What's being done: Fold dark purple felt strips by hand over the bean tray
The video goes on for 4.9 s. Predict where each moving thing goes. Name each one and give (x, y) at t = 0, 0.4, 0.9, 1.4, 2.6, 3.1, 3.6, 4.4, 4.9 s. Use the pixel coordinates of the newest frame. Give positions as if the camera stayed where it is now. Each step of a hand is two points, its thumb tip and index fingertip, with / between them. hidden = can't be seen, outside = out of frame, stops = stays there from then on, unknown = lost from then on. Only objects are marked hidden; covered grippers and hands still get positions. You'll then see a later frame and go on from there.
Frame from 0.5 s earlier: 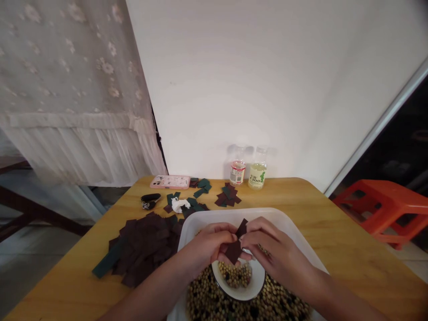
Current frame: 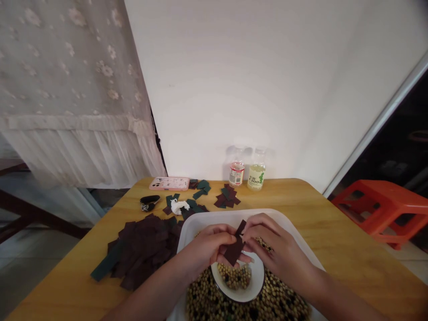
left hand: (239, 239)/(241, 238) (239, 241)/(243, 240) (241, 241)/(243, 241) (243, 244)/(248, 244) (242, 242)/(244, 240) (241, 242)/(243, 239) stops

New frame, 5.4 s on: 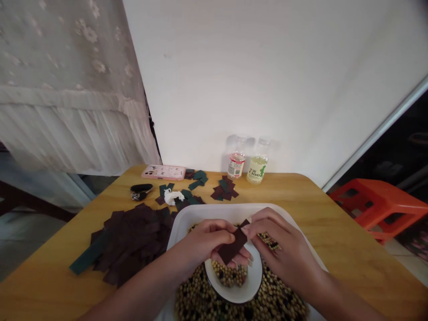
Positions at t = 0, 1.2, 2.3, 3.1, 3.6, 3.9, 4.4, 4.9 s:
dark purple felt strip: (233, 243) (235, 247) (234, 244) (229, 255) stops
right hand: (257, 232)/(249, 242) (256, 235)/(247, 244) (256, 234)/(246, 242) (252, 240)/(242, 250) stops

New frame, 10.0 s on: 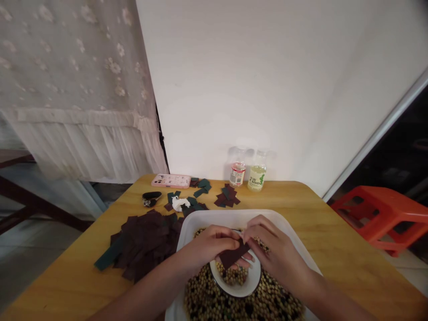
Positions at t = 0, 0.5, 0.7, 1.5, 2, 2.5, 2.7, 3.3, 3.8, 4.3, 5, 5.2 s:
dark purple felt strip: (235, 253) (235, 254) (235, 251) (236, 249) (237, 244) (236, 241) (237, 239) (235, 238) (237, 238) (234, 234) (235, 243) (233, 245)
left hand: (243, 247)/(250, 247) (243, 246)/(248, 247) (243, 245)/(250, 244) (242, 243)/(248, 244) (239, 243)/(244, 245) (238, 240)/(240, 242) (236, 239)/(240, 240) (234, 238)/(240, 238) (235, 239)/(240, 240) (234, 234)/(238, 234) (238, 238)/(241, 236) (238, 238)/(242, 236)

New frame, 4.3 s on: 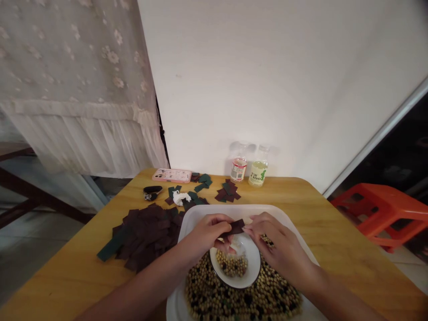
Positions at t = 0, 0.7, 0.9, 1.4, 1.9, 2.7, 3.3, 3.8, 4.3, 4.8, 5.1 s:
dark purple felt strip: (234, 228) (235, 237) (233, 239) (233, 236) (234, 233) (234, 236) (233, 235) stops
left hand: (234, 228)/(238, 228) (238, 232)/(241, 230) (238, 232)/(242, 230) (238, 230)/(240, 228) (237, 228)/(241, 226) (241, 231)/(247, 228) stops

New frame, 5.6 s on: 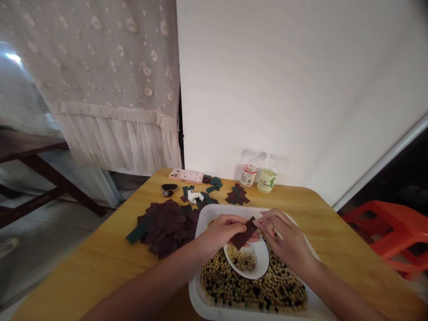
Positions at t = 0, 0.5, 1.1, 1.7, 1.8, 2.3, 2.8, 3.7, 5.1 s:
dark purple felt strip: (244, 234) (247, 237) (249, 234) (247, 232) (247, 231) (249, 234) (247, 232) (248, 230) (246, 225)
right hand: (262, 223)/(262, 233) (266, 228)/(268, 239) (268, 226)/(276, 241) (268, 226)/(274, 240) (267, 226)/(273, 240) (265, 228)/(273, 243) (266, 229)/(267, 239) (266, 229)/(264, 237) (267, 225)/(270, 237)

